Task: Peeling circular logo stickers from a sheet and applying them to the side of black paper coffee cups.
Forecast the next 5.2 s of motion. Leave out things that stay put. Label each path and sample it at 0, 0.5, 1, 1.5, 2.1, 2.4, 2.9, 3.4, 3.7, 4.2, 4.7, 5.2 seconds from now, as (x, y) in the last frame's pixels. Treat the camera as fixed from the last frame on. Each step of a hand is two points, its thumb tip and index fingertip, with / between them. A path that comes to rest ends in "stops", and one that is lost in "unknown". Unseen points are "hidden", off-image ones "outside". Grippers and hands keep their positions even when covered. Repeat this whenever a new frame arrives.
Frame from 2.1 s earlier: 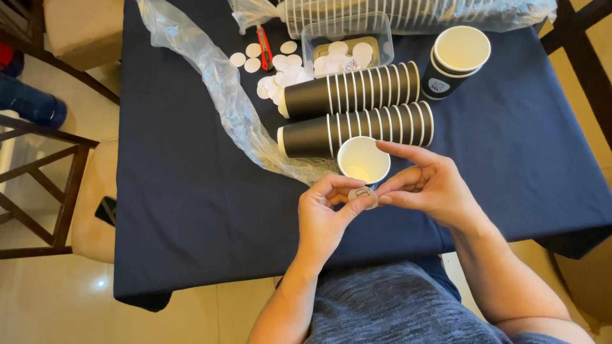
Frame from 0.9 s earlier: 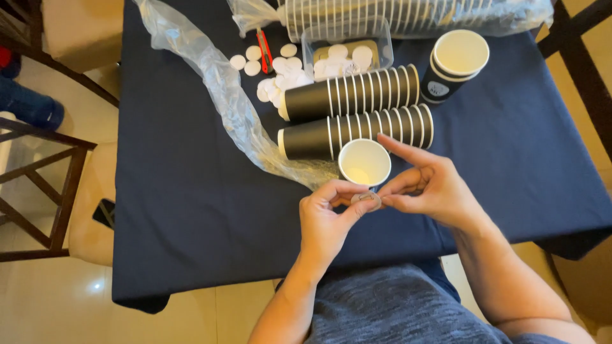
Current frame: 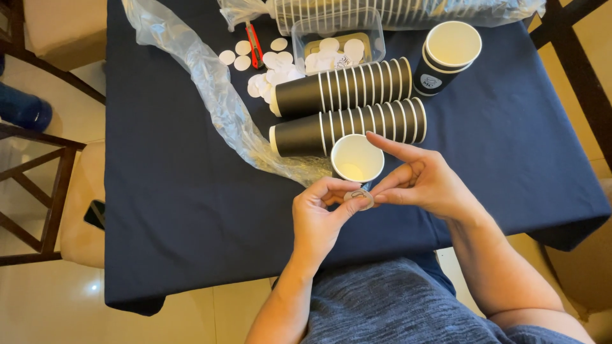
left hand: (373, 202)/(359, 183) (372, 202)/(359, 185) (374, 203)/(360, 187) (371, 202)/(358, 186) (372, 203)/(359, 185) (373, 204)/(359, 186) (371, 204)/(360, 187) (371, 204)/(360, 187) (372, 205)/(361, 188) (373, 205)/(364, 190) (377, 208)/(383, 203) (375, 207)/(377, 196)

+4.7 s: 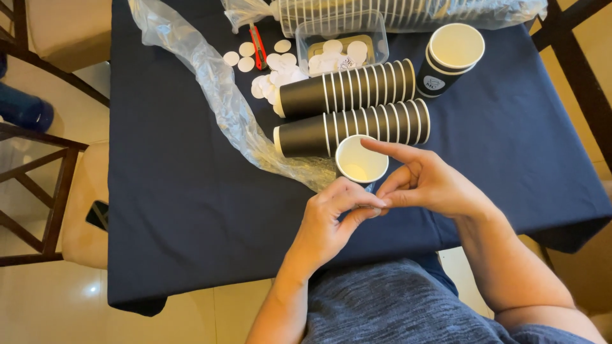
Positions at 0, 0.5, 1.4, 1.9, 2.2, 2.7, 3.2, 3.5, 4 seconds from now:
left hand: (380, 206)/(386, 200) (379, 205)/(380, 194) (379, 206)/(376, 192) (377, 209)/(376, 197) (376, 211)/(377, 196) (375, 203)/(369, 191) (377, 205)/(371, 196) (380, 204)/(372, 194) (374, 198)/(365, 193)
right hand: (382, 207)/(365, 142) (381, 204)/(371, 131) (385, 205)/(373, 131) (378, 208)/(370, 133) (378, 207)/(368, 141) (374, 198)/(374, 164) (375, 201)/(374, 192) stops

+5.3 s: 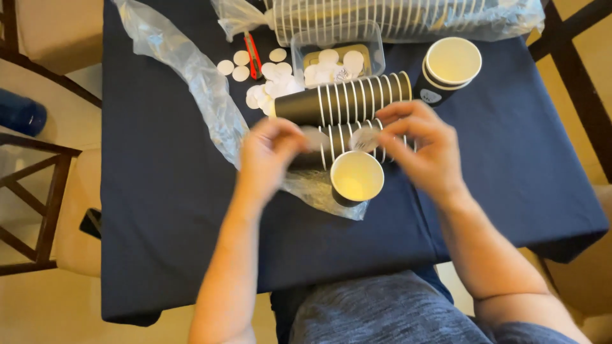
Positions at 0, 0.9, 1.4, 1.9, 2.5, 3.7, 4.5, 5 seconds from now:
round white logo sticker: (364, 140) (391, 142) (400, 123) (417, 113) (421, 114) (401, 166) (365, 196) (363, 195)
left hand: (306, 136)/(303, 135) (352, 202)/(311, 145) (363, 211)/(338, 161) (360, 206)/(346, 161) (366, 220)/(343, 164) (363, 197)/(341, 163) (346, 182)/(330, 151) (344, 182)/(327, 151)
right hand: (377, 134)/(383, 139) (400, 175)/(403, 148) (389, 198)/(409, 135) (387, 202)/(424, 126) (376, 210)/(426, 132) (416, 174)/(413, 170) (377, 190)/(379, 193) (375, 189)/(377, 191)

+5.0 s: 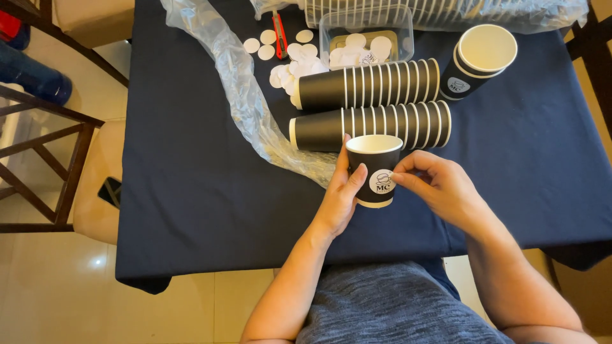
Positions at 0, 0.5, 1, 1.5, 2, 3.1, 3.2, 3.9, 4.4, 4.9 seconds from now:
round white logo sticker: (382, 182) (382, 180) (381, 180) (379, 179) (382, 183) (379, 184) (378, 184) (374, 184) (380, 190) (514, 36)
black paper cup: (374, 171) (374, 170) (374, 170) (372, 169) (373, 169) (374, 171) (374, 170) (372, 173) (381, 172) (530, 22)
left hand: (364, 167)/(349, 136) (369, 170)/(349, 136) (381, 180)/(350, 136) (380, 178)/(347, 134) (382, 181)/(346, 135) (356, 165)/(346, 136) (357, 163)/(347, 134) (354, 164)/(353, 135) (365, 170)/(356, 130) (369, 174)/(371, 150)
right hand: (395, 177)/(397, 178) (395, 175)/(397, 178) (394, 176)/(396, 178) (393, 175)/(393, 174) (384, 174)/(409, 167) (377, 176)/(388, 142) (374, 177)/(389, 141) (371, 196)/(378, 128) (387, 181)/(379, 146) (540, 13)/(573, 19)

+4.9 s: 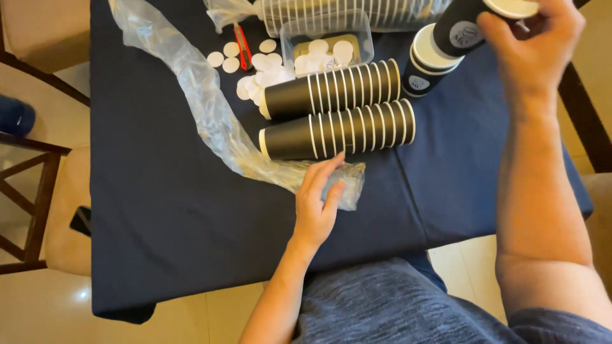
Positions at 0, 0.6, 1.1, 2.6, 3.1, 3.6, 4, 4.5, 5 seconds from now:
black paper cup: (475, 21) (446, 44) stops
black paper cup: (288, 140) (288, 140) (296, 142) (300, 158) (333, 168) stops
left hand: (341, 179)/(342, 156) (316, 173)/(322, 159) (285, 153)/(280, 115) (329, 182)/(283, 144) (350, 196)/(317, 150) (349, 206)/(303, 147) (351, 209)/(305, 153) (348, 212)/(296, 156) (304, 202)/(275, 152)
right hand: (484, 12)/(514, 16) (426, 53)/(458, 7) (323, 162)/(320, 112) (336, 160)/(322, 112) (346, 130)/(339, 101) (339, 74)/(335, 54) (326, 50)/(323, 50) (336, 73)/(333, 58) (332, 60)/(338, 57)

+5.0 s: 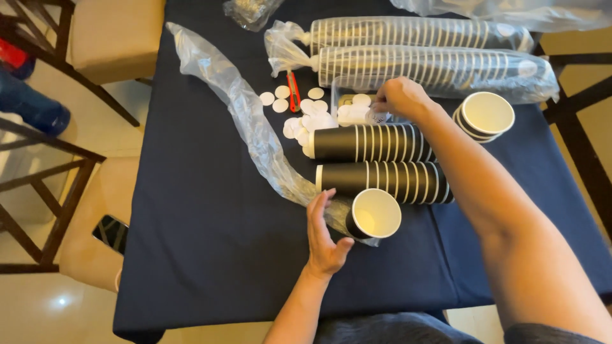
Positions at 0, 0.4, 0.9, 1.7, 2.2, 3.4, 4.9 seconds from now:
round white logo sticker: (380, 115) (394, 119) (404, 207) (394, 225) (391, 234) stops
left hand: (351, 243)/(324, 191) (353, 191)/(349, 173) (408, 210)/(408, 193) (404, 227)/(396, 208) (404, 235)/(395, 215) stops
right hand: (372, 110)/(377, 108) (404, 119)/(400, 124) (402, 208)/(404, 191) (411, 230)/(413, 185) (406, 241)/(406, 188) (405, 241)/(409, 186) (408, 240)/(409, 179)

